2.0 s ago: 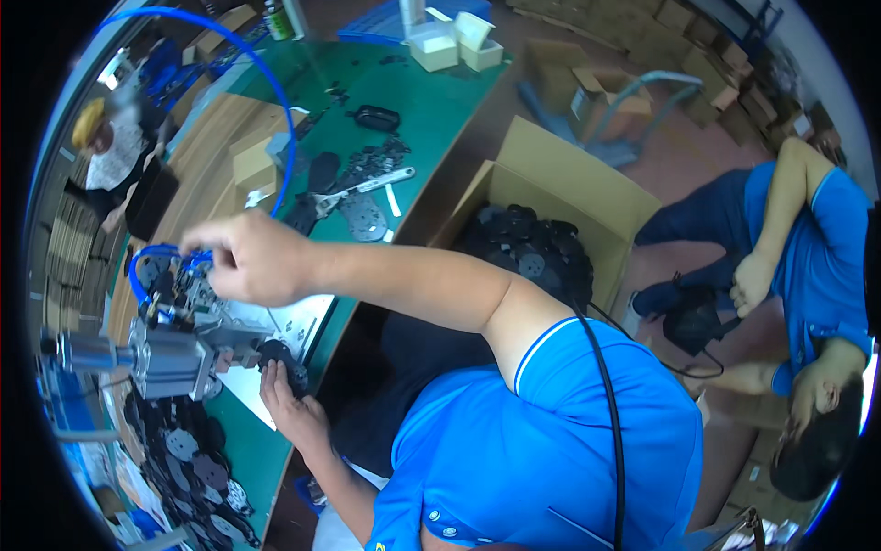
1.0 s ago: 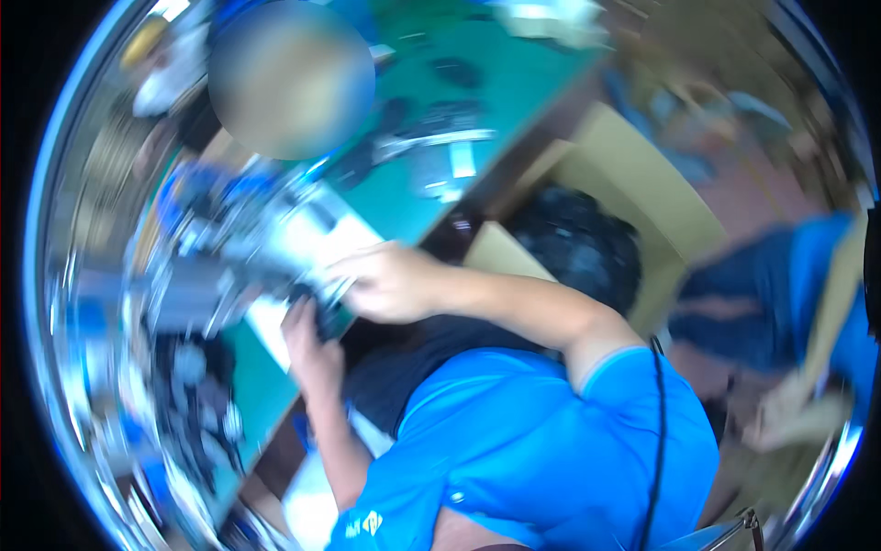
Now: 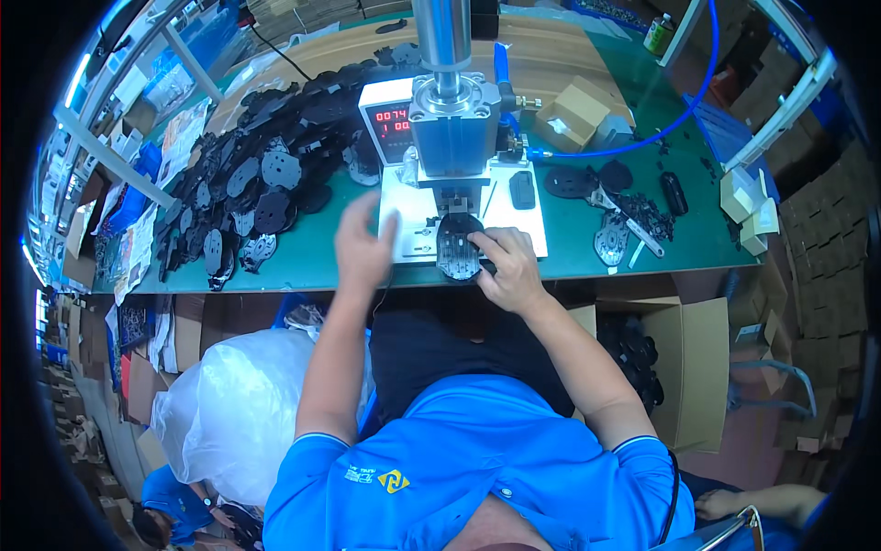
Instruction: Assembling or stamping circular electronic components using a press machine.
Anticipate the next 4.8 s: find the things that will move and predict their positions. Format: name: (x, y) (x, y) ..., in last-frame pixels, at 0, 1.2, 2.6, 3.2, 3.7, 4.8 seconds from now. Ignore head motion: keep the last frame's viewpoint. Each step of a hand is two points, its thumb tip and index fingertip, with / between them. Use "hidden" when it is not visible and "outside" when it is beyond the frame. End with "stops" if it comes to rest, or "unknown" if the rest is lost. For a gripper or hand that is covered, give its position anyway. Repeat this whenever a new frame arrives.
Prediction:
black oval plastic plate: (460, 245) (442, 236) (443, 229) (452, 249) stops
black oval plastic plate: hidden (311, 220) (313, 206) (326, 239) (339, 288) (355, 240)
left hand: (393, 219)/(377, 194) (308, 211)/(297, 200) (330, 207)/(315, 200) (331, 262)/(325, 245) (341, 308)/(342, 278) (350, 265)/(351, 241)
right hand: (480, 266)/(473, 236) (446, 254)/(451, 235) (446, 241)/(453, 226) (469, 267)/(464, 240) stops

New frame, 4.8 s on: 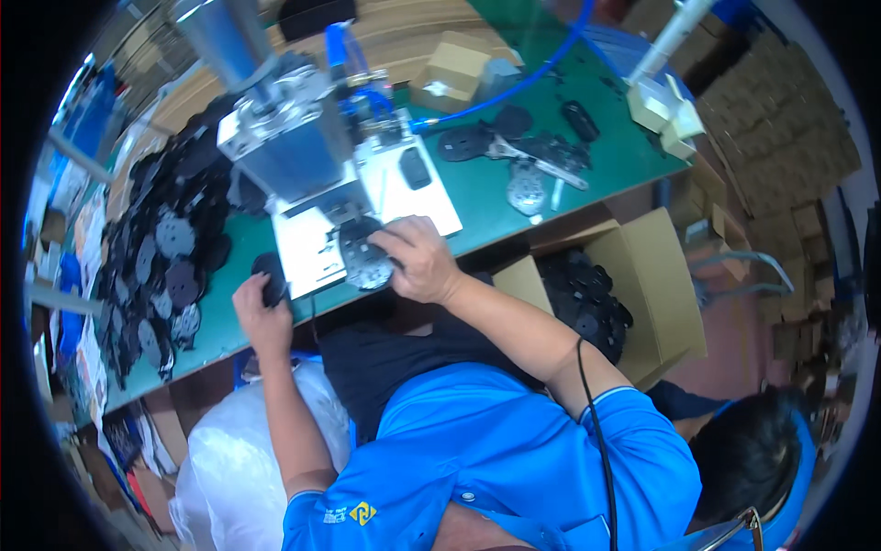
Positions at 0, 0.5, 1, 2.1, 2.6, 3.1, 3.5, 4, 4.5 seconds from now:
black oval plastic plate: (365, 253) (358, 253) (360, 254) (364, 254) (360, 256) (500, 185) (483, 174) stops
black oval plastic plate: (268, 277) (271, 277) (271, 276) (250, 288) (305, 289) (368, 247) stops
left hand: (273, 304)/(265, 280) (280, 299)/(270, 273) (280, 300)/(269, 274) (258, 300)/(247, 282) (312, 306)/(301, 283) (360, 271)/(367, 244) (359, 273)/(367, 243) (351, 284)/(361, 251) (251, 208)/(229, 199)
right hand: (386, 261)/(372, 241) (393, 259)/(377, 237) (392, 260)/(377, 239) (375, 261)/(362, 243) (393, 256)/(375, 234) (511, 204)/(511, 177) (489, 203)/(483, 170) (399, 264)/(380, 242) (389, 262)/(375, 239)

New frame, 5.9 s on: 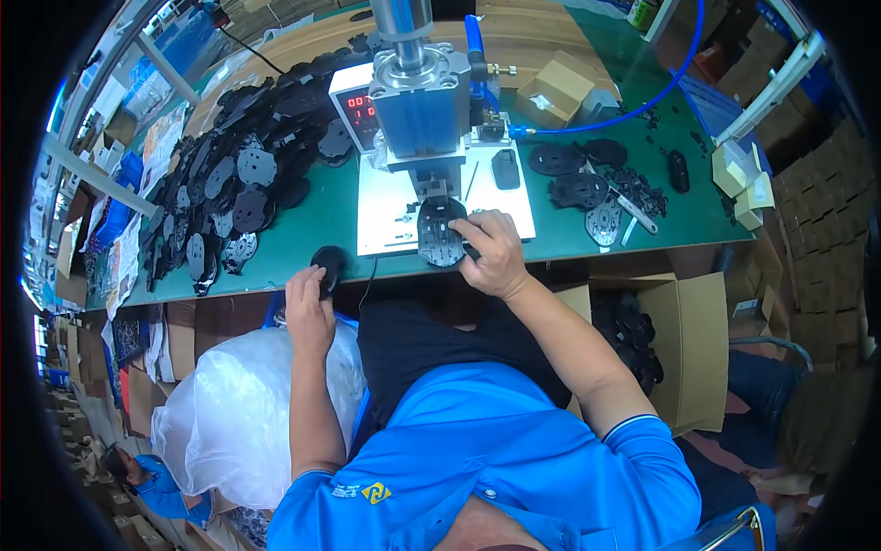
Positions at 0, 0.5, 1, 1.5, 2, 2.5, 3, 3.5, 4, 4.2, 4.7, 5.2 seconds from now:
black oval plastic plate: (442, 231) (511, 231) (606, 187) (588, 188) (588, 188) (588, 188) (588, 188) (588, 188) hidden hidden hidden hidden
black oval plastic plate: (326, 270) (432, 250) (445, 228) (446, 233) (444, 232) (443, 231) (439, 232) (487, 227) (577, 195) stops
black oval plastic plate: hidden hidden hidden (337, 139) (338, 135) (320, 206) (328, 247) (416, 255) (444, 231) (445, 227) (444, 232) (439, 231)
black oval plastic plate: hidden hidden hidden hidden hidden (333, 150) (333, 150) (333, 150) (333, 150) (333, 150) (333, 150) (333, 176)
left hand: (326, 293)/(324, 268) (413, 271)/(428, 244) (434, 249)/(444, 223) (423, 257)/(438, 230) (337, 151)/(322, 136) (341, 232)/(336, 212) (344, 285)/(328, 252) (394, 279)/(407, 256) (435, 252)/(441, 232) (440, 252)/(443, 231) (423, 249)/(418, 219) (350, 200)/(336, 195)
right hand: (459, 249)/(453, 224) (518, 249)/(518, 222) (603, 223)/(602, 188) (466, 249)/(456, 224) (467, 249)/(458, 224) (468, 250)/(459, 226) (457, 252)/(452, 227) (497, 244)/(494, 219) (565, 232)/(561, 201) (507, 245)/(496, 216) (472, 245)/(460, 223) (467, 245)/(457, 223)

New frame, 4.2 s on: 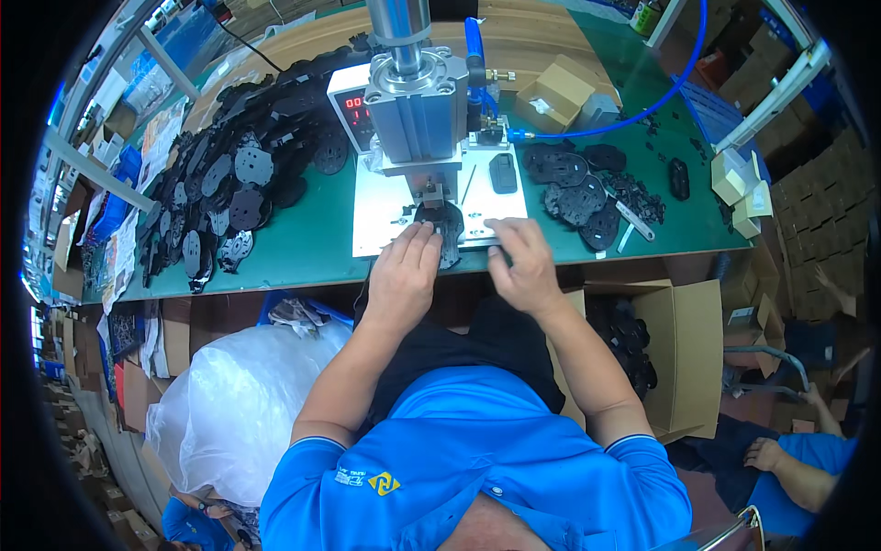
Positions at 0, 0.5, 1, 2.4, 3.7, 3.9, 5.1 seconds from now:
black oval plastic plate: (439, 233) (441, 237) (436, 236) (436, 233) (553, 180) stops
black oval plastic plate: (329, 152) (329, 152) (329, 177) (325, 273) (427, 240) (443, 236) (441, 236)
left hand: (434, 256)/(437, 236) (418, 253)/(412, 223) (345, 202)/(332, 196) (322, 281)/(323, 266) (401, 268)/(413, 237) (362, 237)/(357, 206) (325, 258)/(307, 238)
right hand: (502, 250)/(491, 221) (467, 249)/(455, 227) (462, 250)/(452, 227) (455, 248)/(451, 224) (450, 259)/(438, 233) (465, 259)/(452, 234) (462, 253)/(449, 230)

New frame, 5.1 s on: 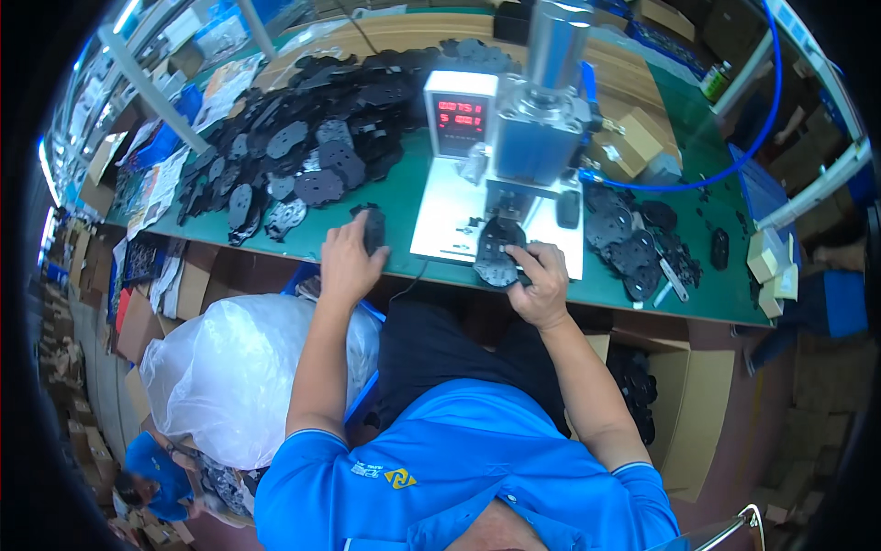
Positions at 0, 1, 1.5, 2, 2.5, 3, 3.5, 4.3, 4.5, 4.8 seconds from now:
black oval plastic plate: (632, 252) (632, 252) (632, 252) (632, 252) (632, 252) (632, 252) (632, 252) (619, 235) (620, 236) (636, 225)
black oval plastic plate: (607, 225) (607, 225) (607, 225) (607, 225) (607, 225) (607, 225) (607, 225) (607, 225) (614, 222) (641, 214)
black oval plastic plate: (500, 252) (496, 247) (639, 254) (681, 241) stops
black oval plastic plate: (372, 229) (415, 267) (449, 290) (484, 258) (496, 253) (488, 252) stops
left hand: (376, 246)/(363, 222) (396, 276)/(410, 261) (441, 303)/(446, 291) (463, 270)/(489, 249) stops
right hand: (512, 273)/(506, 249) (504, 269)/(506, 249) (642, 271)/(650, 258) (597, 276)/(603, 254) (515, 270)/(514, 244) (505, 272)/(504, 244) (625, 264)/(638, 243) (609, 219)/(636, 206) (614, 220)/(637, 206) (637, 217)/(657, 203)

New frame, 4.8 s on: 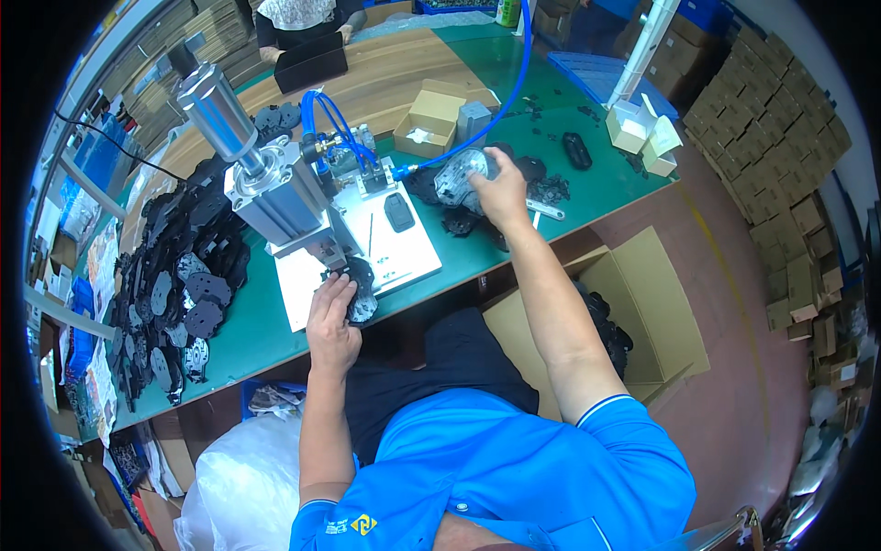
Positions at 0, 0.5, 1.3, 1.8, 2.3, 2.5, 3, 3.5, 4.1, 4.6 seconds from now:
black oval plastic plate: hidden (463, 210) (463, 210) (463, 210) (463, 210) (463, 210) (463, 210) (463, 210) (463, 210) (442, 197)
black oval plastic plate: (472, 186) (592, 295) hidden hidden hidden hidden hidden hidden hidden hidden
black oval plastic plate: (460, 178) (579, 284) hidden hidden hidden hidden hidden hidden hidden hidden
black oval plastic plate: (530, 169) (530, 169) (530, 169) (518, 176) (551, 186) (576, 284) hidden hidden hidden hidden
glossy oval plastic plate: (506, 225) (506, 225) (506, 225) (506, 225) (506, 225) (506, 225) (505, 221) (498, 200) (444, 197) (444, 186)
right hand: (474, 177)/(488, 152) (595, 284)/(592, 260) (544, 174)/(535, 154) (532, 178)/(513, 167) (552, 207)/(549, 201) (586, 305)/(585, 296) (504, 236)/(517, 210) (498, 217)/(511, 182) (445, 207)/(455, 199) (441, 206)/(464, 173)

